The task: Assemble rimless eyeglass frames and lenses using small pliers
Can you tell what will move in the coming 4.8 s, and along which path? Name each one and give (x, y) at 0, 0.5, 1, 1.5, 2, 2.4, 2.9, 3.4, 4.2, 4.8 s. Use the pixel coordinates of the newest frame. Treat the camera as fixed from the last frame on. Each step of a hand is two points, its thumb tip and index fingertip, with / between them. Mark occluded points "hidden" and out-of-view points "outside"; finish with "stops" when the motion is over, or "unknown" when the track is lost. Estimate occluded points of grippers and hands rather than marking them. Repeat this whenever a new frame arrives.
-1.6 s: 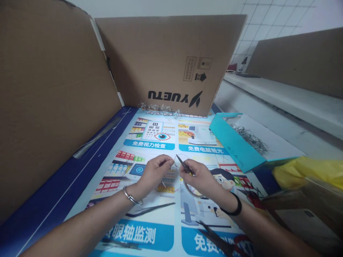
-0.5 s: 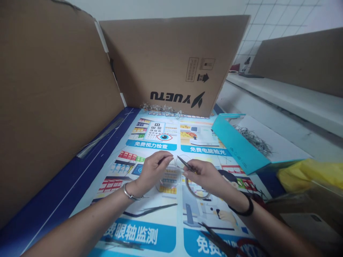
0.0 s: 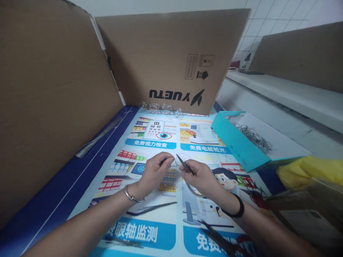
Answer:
right hand: (183, 173)/(181, 172) (183, 174)/(180, 175) (185, 172)/(186, 174) (187, 175)/(189, 178) (187, 176)/(188, 180) (184, 176)/(191, 183) (188, 172)/(187, 175) (188, 175)/(188, 179) (186, 174)/(192, 179) (185, 174)/(191, 180)

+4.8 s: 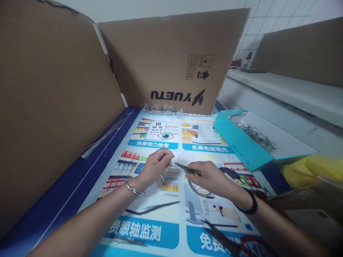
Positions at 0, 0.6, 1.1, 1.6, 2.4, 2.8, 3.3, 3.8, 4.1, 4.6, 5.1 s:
small pliers with yellow and black handles: (188, 169) (187, 173) (186, 177) (182, 173) (167, 168) (166, 169) (175, 164) (183, 153) (180, 153) (180, 157) (184, 150)
thin metal eyeglass frame: (174, 171) (173, 173) (172, 173) (169, 173) (161, 178) (160, 178) (165, 170) (170, 162) (168, 164) (164, 169) (167, 161)
left hand: (172, 155)/(172, 161) (158, 142)/(158, 146) (160, 146)/(160, 152) (159, 144)/(159, 149) (151, 140)/(153, 143) (150, 140)/(152, 144) (156, 143)/(158, 147) (166, 149)/(166, 155) (168, 153)/(170, 158) (164, 152)/(163, 158) (162, 145)/(164, 149)
right hand: (187, 173)/(194, 179) (190, 175)/(191, 175) (190, 179)/(190, 178) (187, 173)/(189, 174) (174, 166)/(174, 169) (175, 169)/(174, 173) (179, 165)/(180, 166) (186, 156)/(188, 157) (186, 157)/(188, 158) (179, 161)/(180, 163) (183, 154)/(186, 155)

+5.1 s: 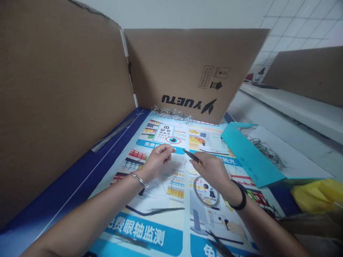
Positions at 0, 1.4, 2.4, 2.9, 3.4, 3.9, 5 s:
small pliers with yellow and black handles: (193, 156) (193, 159) (188, 164) (188, 165) (187, 164) (187, 164) (186, 166)
thin metal eyeglass frame: (176, 166) (176, 167) (174, 171) stops
left hand: (174, 148)/(174, 153) (178, 155)/(177, 157) (179, 154)/(176, 157) (179, 154)/(176, 156) (179, 154)/(176, 156) (177, 153)/(175, 156) (180, 156)/(176, 158)
right hand: (193, 160)/(194, 162) (192, 163)/(193, 164) (191, 167)/(193, 169) (191, 167)/(193, 169) (191, 166)/(192, 168) (191, 167)/(192, 168) (188, 169)/(190, 170)

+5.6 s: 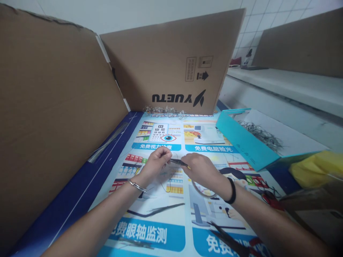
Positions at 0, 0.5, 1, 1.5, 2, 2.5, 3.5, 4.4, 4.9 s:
left hand: (172, 154)/(170, 156) (172, 154)/(170, 156) (172, 155)/(169, 157) (170, 152)/(172, 155) (171, 154)/(171, 152) (173, 154)/(167, 148) stops

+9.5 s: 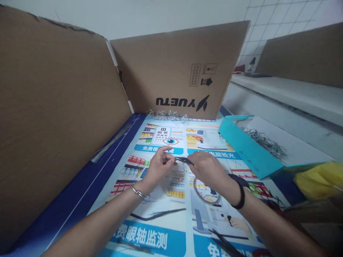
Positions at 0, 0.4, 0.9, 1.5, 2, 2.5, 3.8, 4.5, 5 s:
small pliers with yellow and black handles: (185, 161) (186, 161) (187, 162) (186, 161) (186, 161) (186, 162) (189, 156) (192, 154) (193, 160)
left hand: (176, 159)/(172, 149) (176, 160)/(173, 152) (178, 159)/(174, 153) (175, 162)/(173, 154) (175, 162)/(172, 155) (175, 163)/(175, 155) (175, 159)/(172, 153) (179, 161)/(176, 157) (179, 162)/(177, 158)

